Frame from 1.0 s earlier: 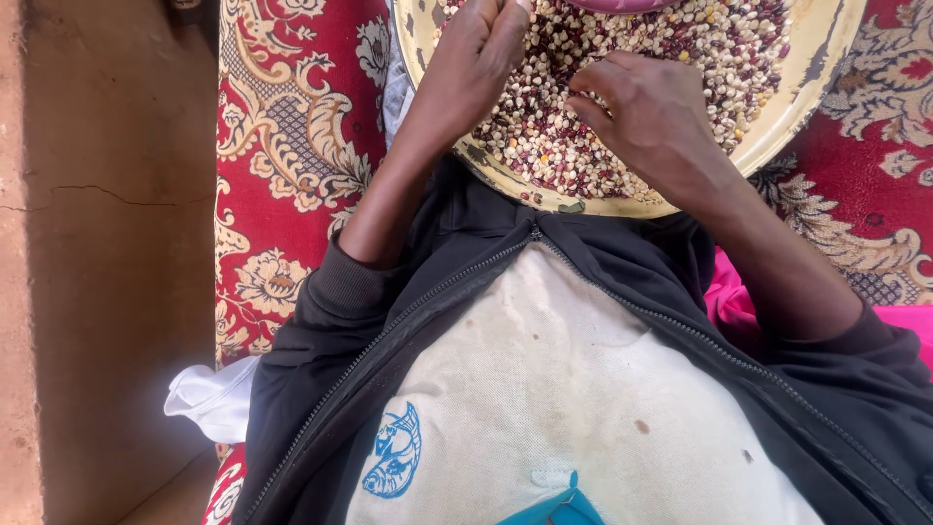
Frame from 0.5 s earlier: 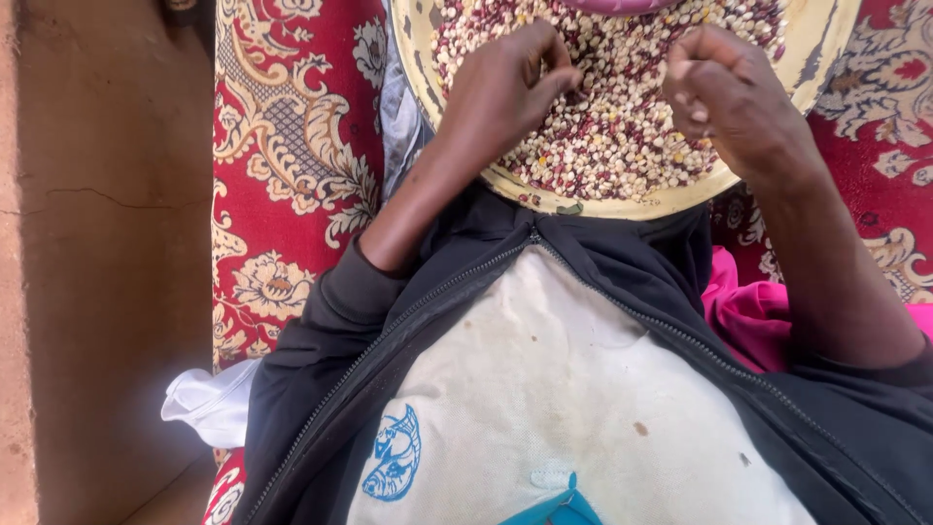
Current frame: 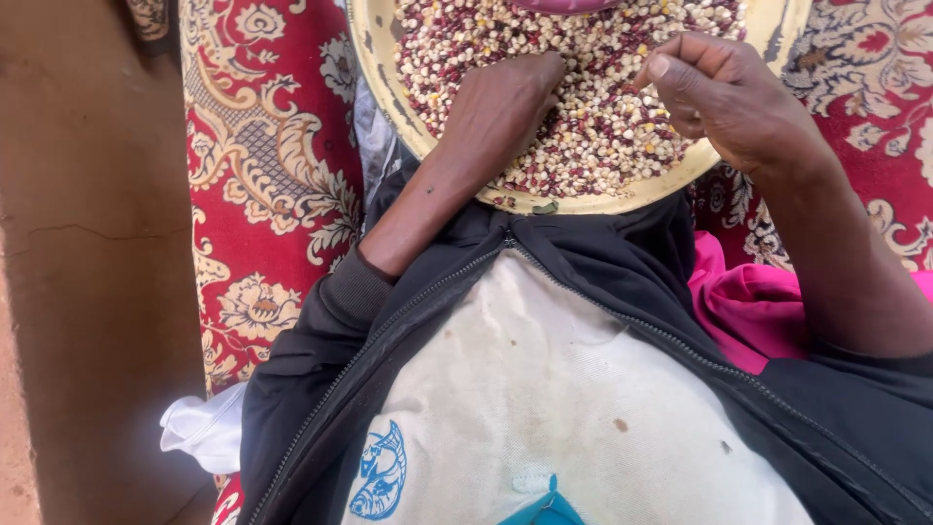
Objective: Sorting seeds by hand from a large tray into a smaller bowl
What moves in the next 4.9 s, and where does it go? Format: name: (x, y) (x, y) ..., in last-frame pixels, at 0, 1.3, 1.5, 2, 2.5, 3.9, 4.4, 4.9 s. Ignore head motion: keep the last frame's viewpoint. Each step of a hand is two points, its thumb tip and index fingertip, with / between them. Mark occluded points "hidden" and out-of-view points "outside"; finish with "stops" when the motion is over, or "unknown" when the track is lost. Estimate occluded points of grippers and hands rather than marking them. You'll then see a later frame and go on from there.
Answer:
left hand: (541, 93)/(534, 98) (533, 29)/(546, 65) (565, 69)/(541, 95) (478, 94)/(457, 101) (471, 129)/(461, 119) (466, 149)/(489, 141) (488, 140)/(490, 148) (447, 126)/(468, 125)
right hand: (648, 66)/(639, 85) (654, 66)/(663, 71) (705, 49)/(699, 51) (601, 128)/(599, 121) (559, 108)/(563, 90) (512, 180)/(509, 174) (528, 165)/(525, 158) (507, 121)/(510, 111)

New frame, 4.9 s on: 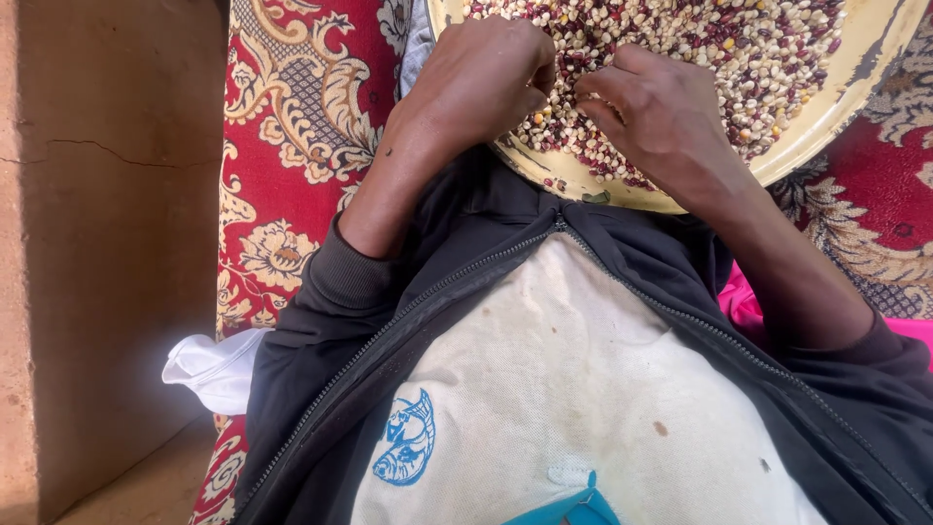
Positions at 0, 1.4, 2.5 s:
left hand: (518, 95)/(540, 98) (606, 55)/(584, 80) (563, 131)/(562, 142)
right hand: (581, 100)/(586, 90) (585, 168)/(586, 157) (604, 163)/(603, 158)

